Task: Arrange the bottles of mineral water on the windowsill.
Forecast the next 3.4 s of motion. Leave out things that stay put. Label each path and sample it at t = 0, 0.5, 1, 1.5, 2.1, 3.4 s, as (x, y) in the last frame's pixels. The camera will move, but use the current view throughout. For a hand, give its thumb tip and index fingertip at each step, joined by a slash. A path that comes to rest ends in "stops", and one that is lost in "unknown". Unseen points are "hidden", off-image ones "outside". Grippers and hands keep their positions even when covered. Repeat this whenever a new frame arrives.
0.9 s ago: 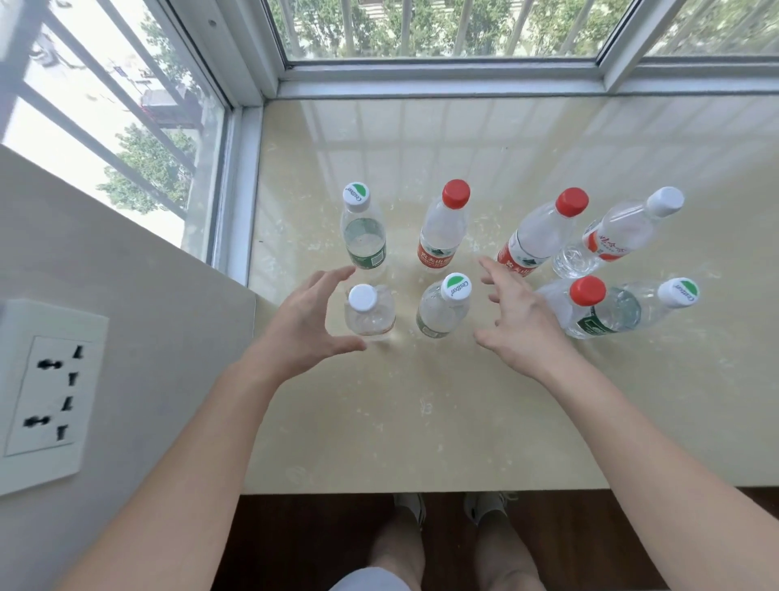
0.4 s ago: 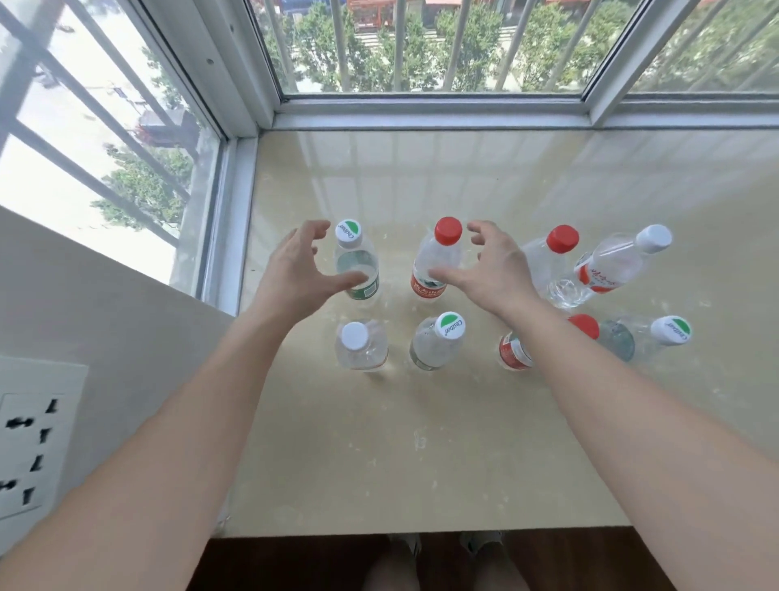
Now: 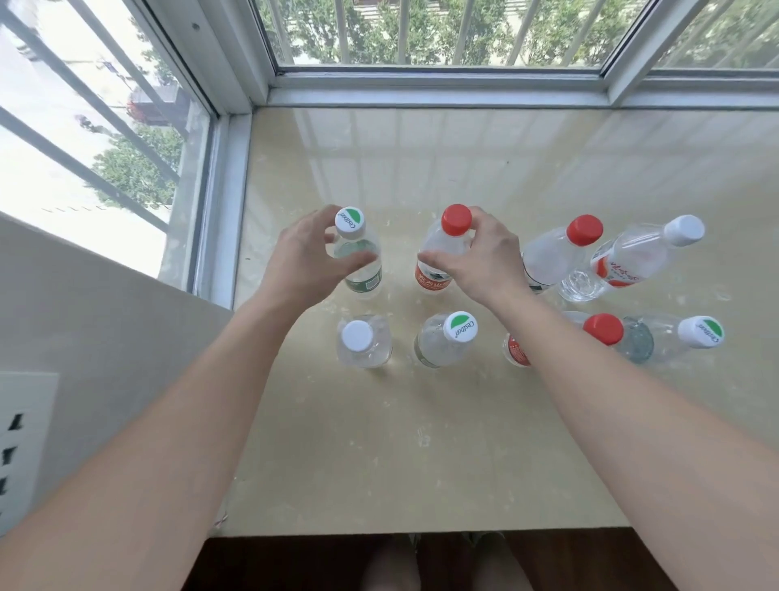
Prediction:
left hand: (373, 253)/(357, 219) (375, 255)/(359, 219) (364, 262)/(365, 231) (381, 247)/(348, 181) (608, 278)/(593, 213) (586, 265)/(573, 227)
right hand: (420, 254)/(446, 230) (421, 261)/(448, 229) (417, 267)/(444, 234) (465, 269)/(495, 195) (721, 282)/(731, 232) (623, 286)/(621, 247)

